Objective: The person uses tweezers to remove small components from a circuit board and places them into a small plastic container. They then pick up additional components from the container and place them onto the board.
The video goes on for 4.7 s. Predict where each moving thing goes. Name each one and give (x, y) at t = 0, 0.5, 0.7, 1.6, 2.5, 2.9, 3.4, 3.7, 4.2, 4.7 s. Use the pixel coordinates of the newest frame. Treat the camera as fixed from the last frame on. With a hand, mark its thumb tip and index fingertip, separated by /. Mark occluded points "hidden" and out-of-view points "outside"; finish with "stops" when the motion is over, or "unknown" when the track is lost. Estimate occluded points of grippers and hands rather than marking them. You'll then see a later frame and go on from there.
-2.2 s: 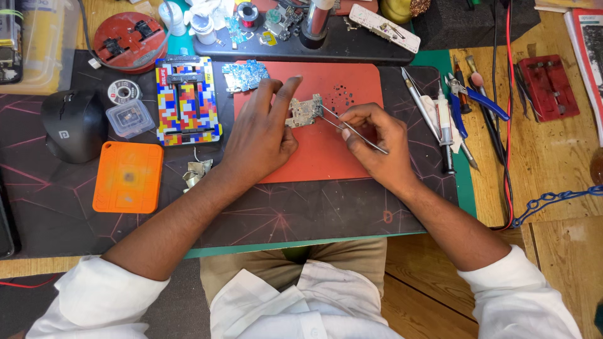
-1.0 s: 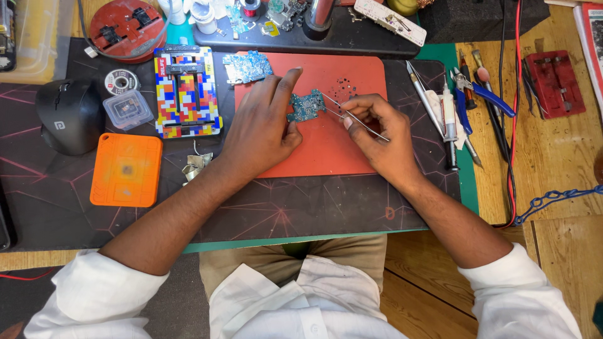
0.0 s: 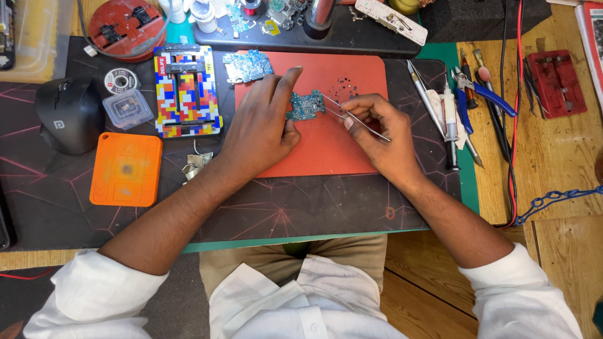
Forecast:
small blue circuit board with metal slot: (304, 105) (304, 106) (303, 107) (303, 108) (303, 109) (303, 108) (303, 108) (302, 108) (281, 93) (293, 106)
metal tweezers: (356, 119) (357, 119) (355, 119) (356, 122) (356, 123) (359, 127) (356, 128) (359, 127) (370, 115) (371, 114)
left hand: (285, 124)/(296, 67) (284, 126)/(296, 68) (288, 129)/(297, 70) (289, 130)/(296, 72) (287, 130)/(295, 71) (286, 130)/(296, 72) (287, 130)/(296, 73) (287, 130)/(295, 73) (281, 108)/(272, 39) (282, 135)/(301, 66)
right hand: (349, 123)/(346, 108) (349, 122)/(346, 108) (348, 122)/(346, 108) (348, 124)/(346, 110) (348, 126)/(345, 111) (353, 129)/(349, 119) (350, 129)/(344, 119) (354, 127)/(350, 116) (367, 116)/(367, 105) (368, 115)/(367, 104)

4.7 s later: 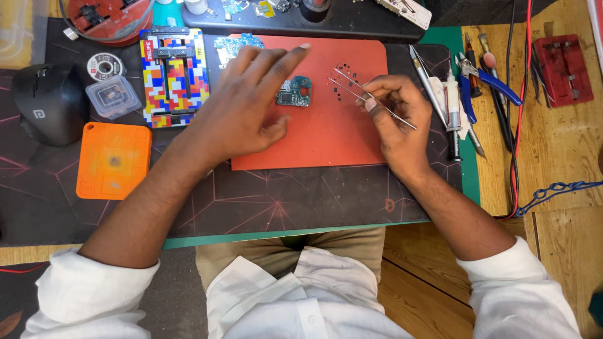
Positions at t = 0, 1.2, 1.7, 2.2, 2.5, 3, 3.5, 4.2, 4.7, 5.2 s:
small blue circuit board with metal slot: (291, 91) (301, 104) stops
metal tweezers: (374, 100) (345, 109) (343, 108) (343, 107) (342, 110) stops
left hand: (280, 122)/(300, 46) (287, 116)/(290, 92) (285, 116)/(291, 95) (285, 115)/(291, 91) (281, 115)/(290, 92) (284, 114)/(291, 93) (283, 115)/(289, 87) stops
right hand: (371, 101)/(370, 90) (340, 116)/(338, 98) (337, 115)/(335, 96) (337, 114)/(331, 96) (336, 117)/(329, 97) (335, 119)/(330, 99) stops

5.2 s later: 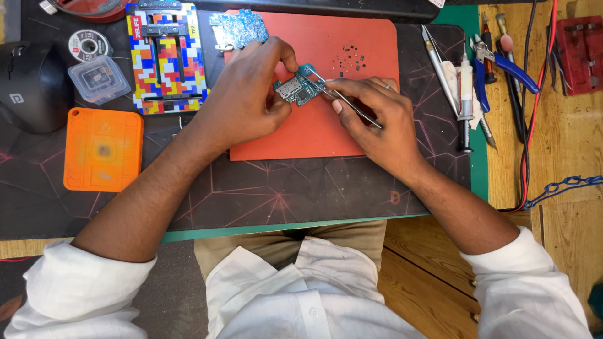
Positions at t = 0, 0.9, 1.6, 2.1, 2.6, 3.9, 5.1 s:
metal tweezers: (345, 99) (344, 99) (346, 95) (355, 93) (355, 92) (353, 94) (372, 84)
left hand: (281, 99)/(287, 69) (286, 94)/(284, 75) (280, 84)/(280, 69) (291, 57)/(288, 54) (286, 66)/(279, 62) (283, 65)/(280, 61) (255, 86)/(270, 78)
right hand: (336, 107)/(331, 84) (335, 106)/(330, 84) (339, 102)/(335, 79) (349, 96)/(347, 76) (350, 94)/(347, 74) (346, 98)/(344, 76) (368, 90)/(364, 70)

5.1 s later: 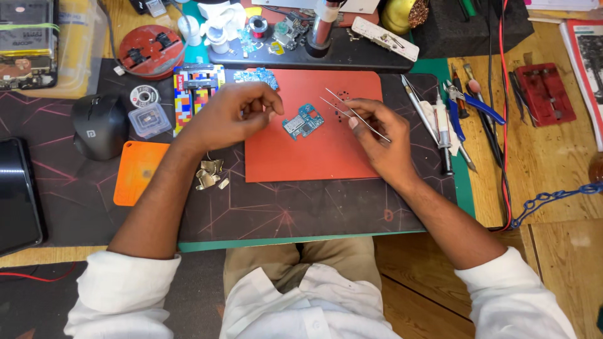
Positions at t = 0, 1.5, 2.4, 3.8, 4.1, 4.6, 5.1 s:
metal tweezers: (356, 116) (331, 118) (310, 126) (310, 120) (326, 111) (358, 80) (391, 87)
left hand: (264, 119)/(275, 113) (278, 106)/(277, 94) (284, 109)/(279, 100) (262, 99)/(262, 88) (269, 105)/(270, 98) (283, 130)/(284, 106) (281, 129)/(290, 96)
right hand: (353, 120)/(349, 105) (335, 141)/(322, 115) (325, 150)/(315, 113) (330, 153)/(317, 116) (341, 132)/(336, 98) (370, 101)/(363, 84) (389, 93)/(397, 85)

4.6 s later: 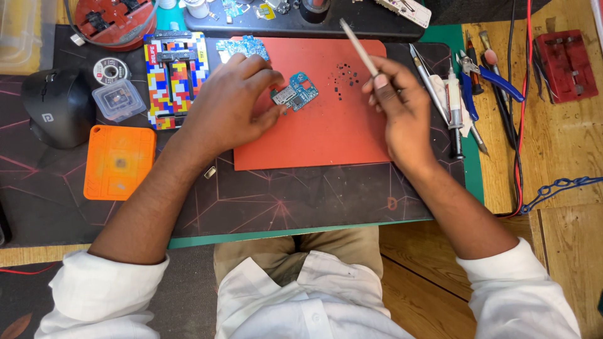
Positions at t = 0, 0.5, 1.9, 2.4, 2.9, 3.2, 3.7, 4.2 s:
small blue circuit board with metal slot: (295, 92) (295, 95) (291, 94) (291, 93) (291, 94) (291, 95) (292, 95) (288, 103)
metal tweezers: (363, 54) (401, 62) (368, 85) (360, 94) (367, 91) (372, 92) (383, 83) (346, 111)
left hand: (278, 112)/(279, 85) (276, 111)/(285, 73) (271, 110)/(290, 70) (271, 110)/(291, 72) (273, 110)/(291, 73) (271, 110)/(289, 70) (278, 113)/(286, 68) (285, 120)/(289, 75)
right hand: (377, 78)/(369, 59) (398, 69)/(408, 59) (383, 75)/(380, 74) (353, 98)/(370, 89) (358, 93)/(376, 85) (364, 91)/(384, 86) (376, 80)/(371, 65) (333, 117)/(332, 97)

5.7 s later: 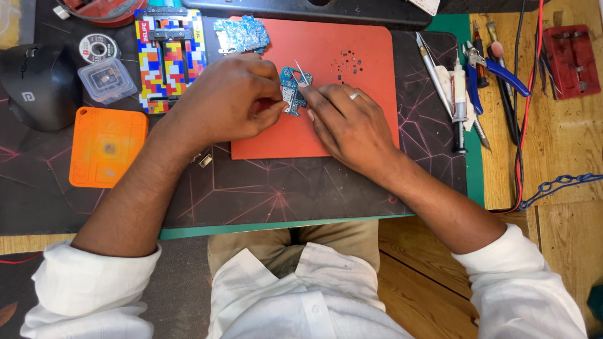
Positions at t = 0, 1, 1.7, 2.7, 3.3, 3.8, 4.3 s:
small blue circuit board with metal slot: (294, 90) (294, 90) (291, 88) (294, 93) (297, 104) (301, 107) (290, 91)
metal tweezers: (306, 83) (311, 77) (299, 72) (307, 78) (311, 99) (325, 110) (410, 37)
left hand: (280, 108)/(269, 106) (284, 108)/(266, 106) (279, 111)/(273, 105) (284, 108)/(273, 105) (285, 122)/(279, 104) (289, 118)/(281, 103) (287, 110)/(292, 70)
right hand: (309, 113)/(305, 87) (320, 113)/(305, 82) (307, 110)/(294, 80) (309, 112)/(299, 81) (312, 134)/(303, 102) (323, 150)/(319, 119) (395, 40)/(396, 32)

